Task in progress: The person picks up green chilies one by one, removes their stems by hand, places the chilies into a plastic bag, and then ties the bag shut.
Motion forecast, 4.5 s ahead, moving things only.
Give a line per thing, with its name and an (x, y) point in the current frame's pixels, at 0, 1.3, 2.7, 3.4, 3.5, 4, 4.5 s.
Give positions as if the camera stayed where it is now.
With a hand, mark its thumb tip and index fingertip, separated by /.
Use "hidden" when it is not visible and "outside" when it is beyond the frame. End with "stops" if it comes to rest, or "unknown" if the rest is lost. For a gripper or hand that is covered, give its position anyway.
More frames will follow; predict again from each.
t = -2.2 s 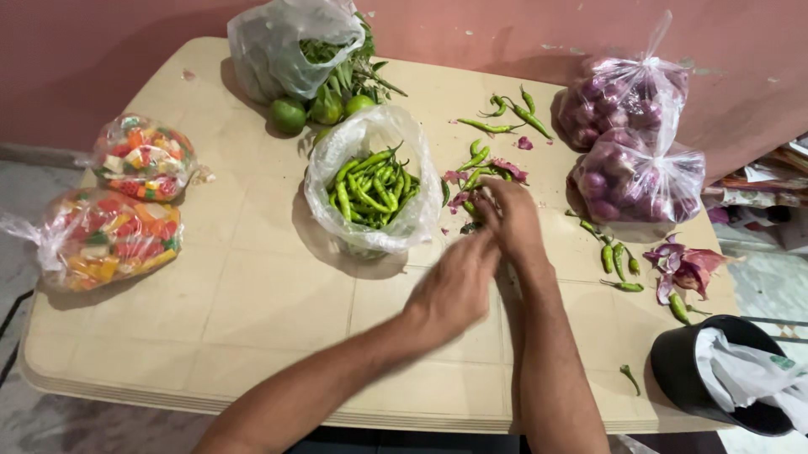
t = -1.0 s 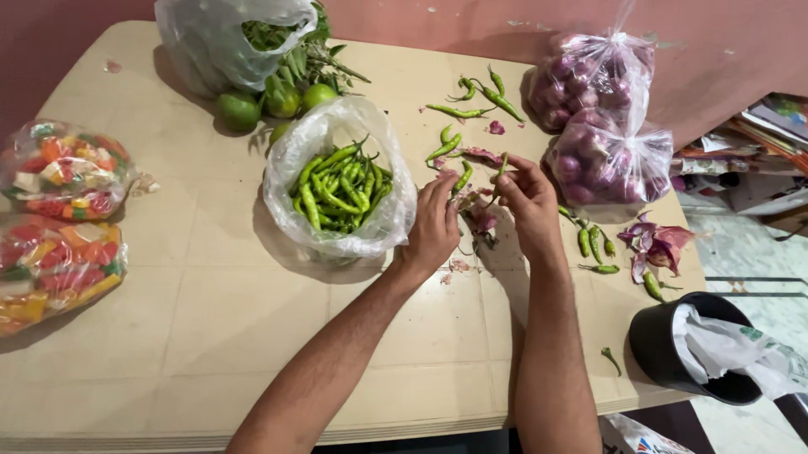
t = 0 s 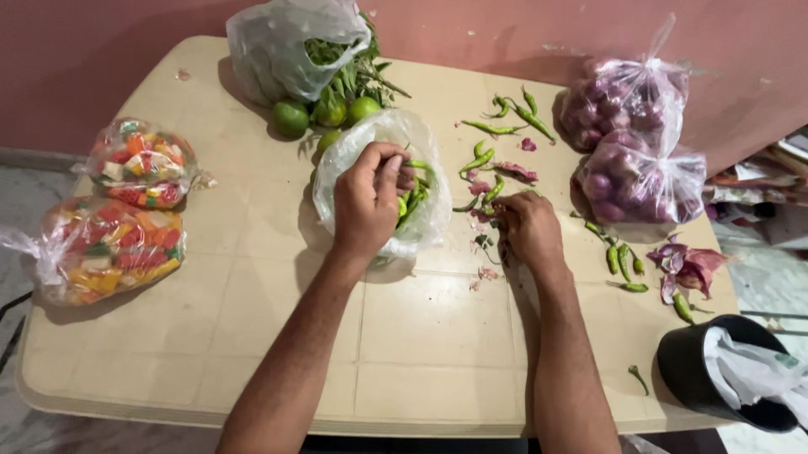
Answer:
green chili: (494, 190) (450, 183) hidden hidden hidden hidden hidden
green chili: hidden hidden (501, 202) (485, 182) (442, 163) hidden hidden
left hand: (397, 160)/(409, 159) (448, 195)/(439, 182) (441, 194)/(441, 182) (463, 202)/(463, 187) (422, 177)/(419, 169) (399, 176)/(396, 161) (445, 199)/(443, 188)
right hand: (505, 213)/(499, 205) (501, 198)/(493, 198) (503, 209)/(497, 186) (508, 203)/(501, 197) (516, 194)/(507, 194) (539, 202)/(553, 182) (523, 193)/(524, 188)

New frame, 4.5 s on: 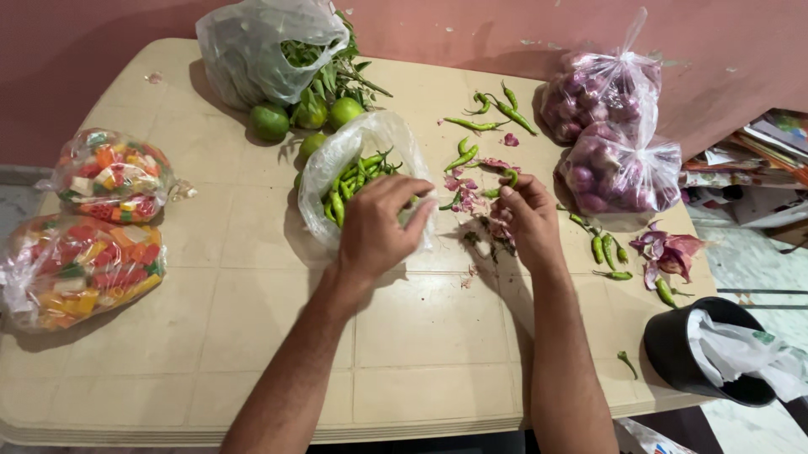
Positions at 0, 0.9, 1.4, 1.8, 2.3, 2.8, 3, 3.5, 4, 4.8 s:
green chili: hidden hidden (480, 176) (480, 176) (494, 160) (411, 187) hidden hidden hidden hidden
green chili: (463, 158) (463, 158) (463, 158) (463, 158) (463, 158) (463, 158) (463, 158) (463, 158) (490, 168) (529, 182)
purple onion peel strip: (500, 166) (498, 168) (530, 182) stops
left hand: (431, 200)/(428, 189) (386, 185)/(377, 171) (393, 188)/(385, 182) (397, 184)/(391, 180) (404, 189)/(406, 177) (386, 177)/(383, 167) (345, 156)/(340, 152) (400, 182)/(401, 174) (470, 171)/(463, 133) (495, 191)/(500, 187)
right hand: (507, 190)/(507, 185) (508, 181)/(510, 161) (541, 191)/(541, 185) (491, 194)/(502, 175) (517, 178)/(517, 164) (456, 213)/(453, 192) (476, 182)/(477, 171) (501, 176)/(503, 168) (539, 174)/(544, 165) (512, 189)/(513, 172)

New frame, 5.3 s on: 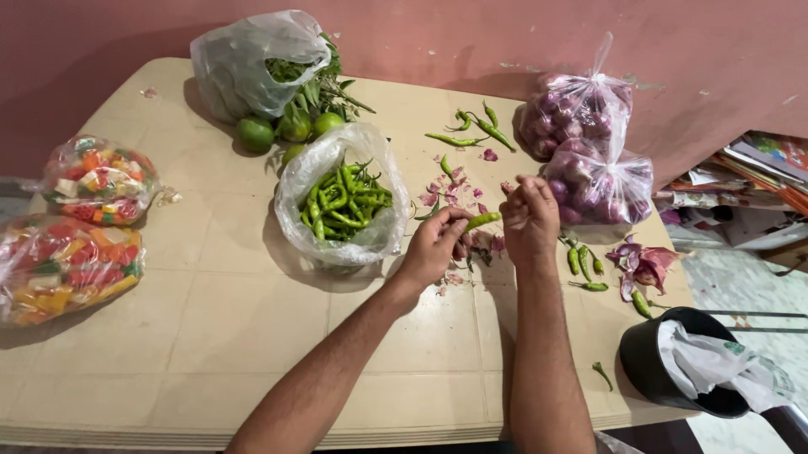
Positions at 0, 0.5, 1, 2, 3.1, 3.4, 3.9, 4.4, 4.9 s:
small green chili: hidden hidden hidden (466, 196) (477, 223) (379, 173) hidden hidden hidden
left hand: (464, 222)/(474, 221) (362, 164)/(356, 156) (443, 236)/(435, 226) (456, 196)/(455, 194) (464, 224)/(473, 219) (364, 179)/(371, 164) (432, 181)/(450, 164) (456, 142)/(462, 122) (464, 145)/(462, 145)
right hand: (525, 184)/(521, 180) (496, 191)/(493, 193) (492, 192)/(494, 190) (483, 202)/(476, 194) (497, 188)/(486, 195) (498, 189)/(489, 198) (495, 192)/(498, 191) (484, 201)/(489, 198) (489, 198)/(495, 195)

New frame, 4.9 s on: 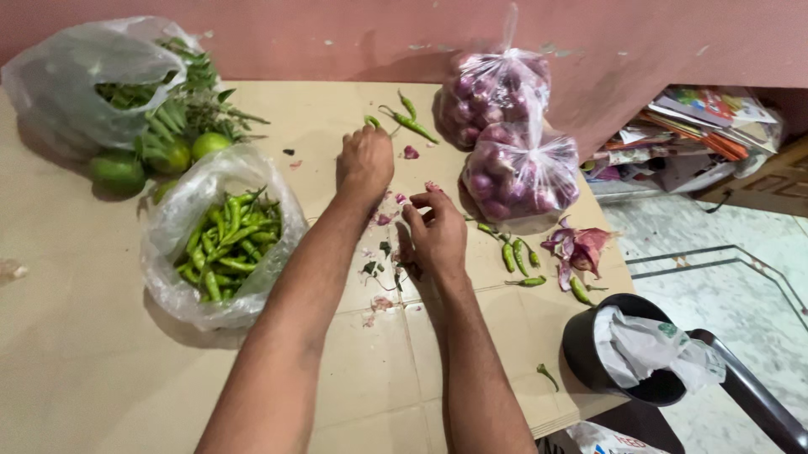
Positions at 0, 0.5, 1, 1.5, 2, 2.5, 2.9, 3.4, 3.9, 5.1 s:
curved green chili: (372, 122) (427, 206) hidden hidden hidden hidden hidden hidden hidden hidden
long green chili: (413, 126) (413, 126) (413, 126) (413, 126) (413, 126) (413, 126) (413, 126) (413, 126) (428, 134) (451, 194)
left hand: (378, 144)/(378, 144) (412, 210)/(413, 207) (215, 238)/(209, 226) (310, 284)/(294, 252) (219, 249)/(208, 237) (175, 271)/(189, 245) (404, 249)/(417, 232) (421, 130)/(427, 112) (406, 146)/(413, 126) (436, 207)/(439, 190)
right hand: (408, 208)/(415, 201) (420, 208)/(415, 196) (425, 199)/(410, 199) (340, 247)/(339, 246) (377, 217)/(366, 230) (413, 203)/(403, 211) (441, 197)/(448, 188) (420, 214)/(421, 207) (422, 213)/(424, 209) (433, 216)/(435, 187)

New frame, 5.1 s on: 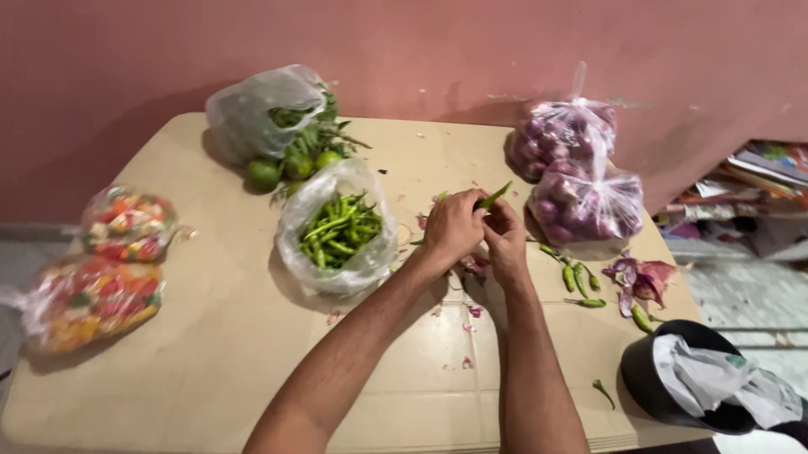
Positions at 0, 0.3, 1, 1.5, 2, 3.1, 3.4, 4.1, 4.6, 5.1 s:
small green chili: (441, 197) (441, 197) (441, 197) (441, 197) (439, 198) (441, 221) (433, 233) (449, 219) (449, 225) (441, 225)
long green chili: (495, 195) (355, 197) hidden hidden hidden hidden hidden hidden hidden hidden
thin dark green chili: hidden hidden hidden hidden hidden hidden hidden (331, 307) (372, 261) (366, 251)
left hand: (482, 209)/(485, 196) (355, 217)/(344, 207) (320, 242)/(321, 216) (335, 245)/(334, 235) (331, 246)/(336, 228) (365, 262)/(359, 241) (361, 261)/(367, 245) (318, 312)/(311, 303) (370, 277)/(373, 270) (363, 265)/(374, 257)
right hand: (480, 218)/(483, 194) (483, 210)/(480, 198) (466, 203)/(463, 200) (371, 258)/(369, 228) (423, 215)/(418, 193) (427, 228)/(423, 213) (419, 227)/(415, 221) (439, 223)/(441, 221) (436, 229)/(442, 223) (425, 231)/(422, 223)

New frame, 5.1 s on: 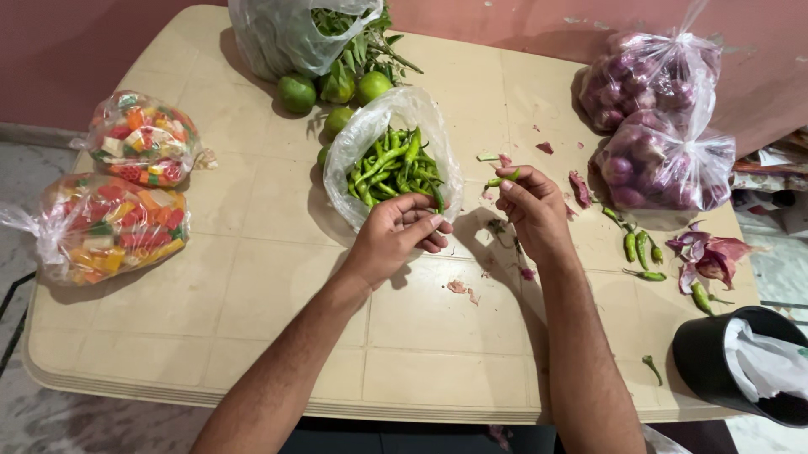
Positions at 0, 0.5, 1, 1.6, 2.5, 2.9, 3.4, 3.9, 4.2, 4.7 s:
clear plastic bag of green chilies: (391, 164) (391, 164) (391, 164) (391, 164) (391, 164) (391, 164) (391, 164) (391, 164) (391, 164) (433, 166)
small green chili: (505, 178) (490, 205) (495, 208) (482, 193) (474, 201) (476, 182) hidden hidden hidden hidden
thin dark green chili: (439, 201) (455, 206) (456, 215) hidden hidden hidden hidden hidden hidden hidden
left hand: (436, 217)/(446, 209) (441, 220)/(454, 218) (442, 223)/(449, 217) (448, 224)/(436, 199) (443, 220)/(440, 214) (459, 241)/(460, 227) (357, 174)/(348, 155) (354, 180)/(324, 153) (346, 170)/(336, 173) (369, 117)/(367, 139)
right hand: (504, 184)/(501, 174) (502, 182)/(496, 190) (473, 209)/(469, 207) (484, 199)/(480, 188) (478, 207)/(473, 195) (480, 190)/(486, 182) (477, 186)/(467, 163) (474, 238)/(475, 221) (483, 195)/(491, 193) (522, 173)/(519, 172)

